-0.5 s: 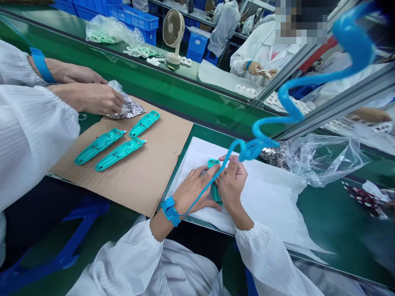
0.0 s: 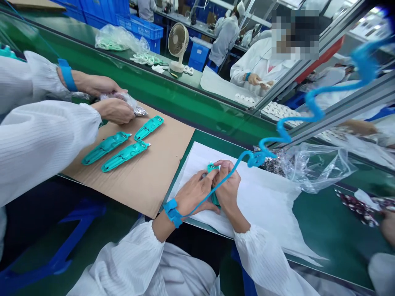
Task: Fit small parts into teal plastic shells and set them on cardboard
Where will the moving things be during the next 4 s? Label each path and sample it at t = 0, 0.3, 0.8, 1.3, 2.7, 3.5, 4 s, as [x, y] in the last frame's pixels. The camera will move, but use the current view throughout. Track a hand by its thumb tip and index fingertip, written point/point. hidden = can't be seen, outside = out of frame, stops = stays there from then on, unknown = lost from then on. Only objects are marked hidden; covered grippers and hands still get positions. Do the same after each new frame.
left hand: [222, 214]/[220, 171] [222, 217]/[220, 182] [221, 212]/[221, 188] [222, 211]/[219, 188] [218, 207]/[219, 189] [221, 206]/[220, 189] [221, 205]/[218, 190]
right hand: [224, 164]/[215, 168] [255, 165]/[239, 166] [263, 187]/[248, 185] [252, 186]/[237, 186] [249, 189]/[236, 189] [254, 190]/[241, 191] [247, 189]/[235, 191]

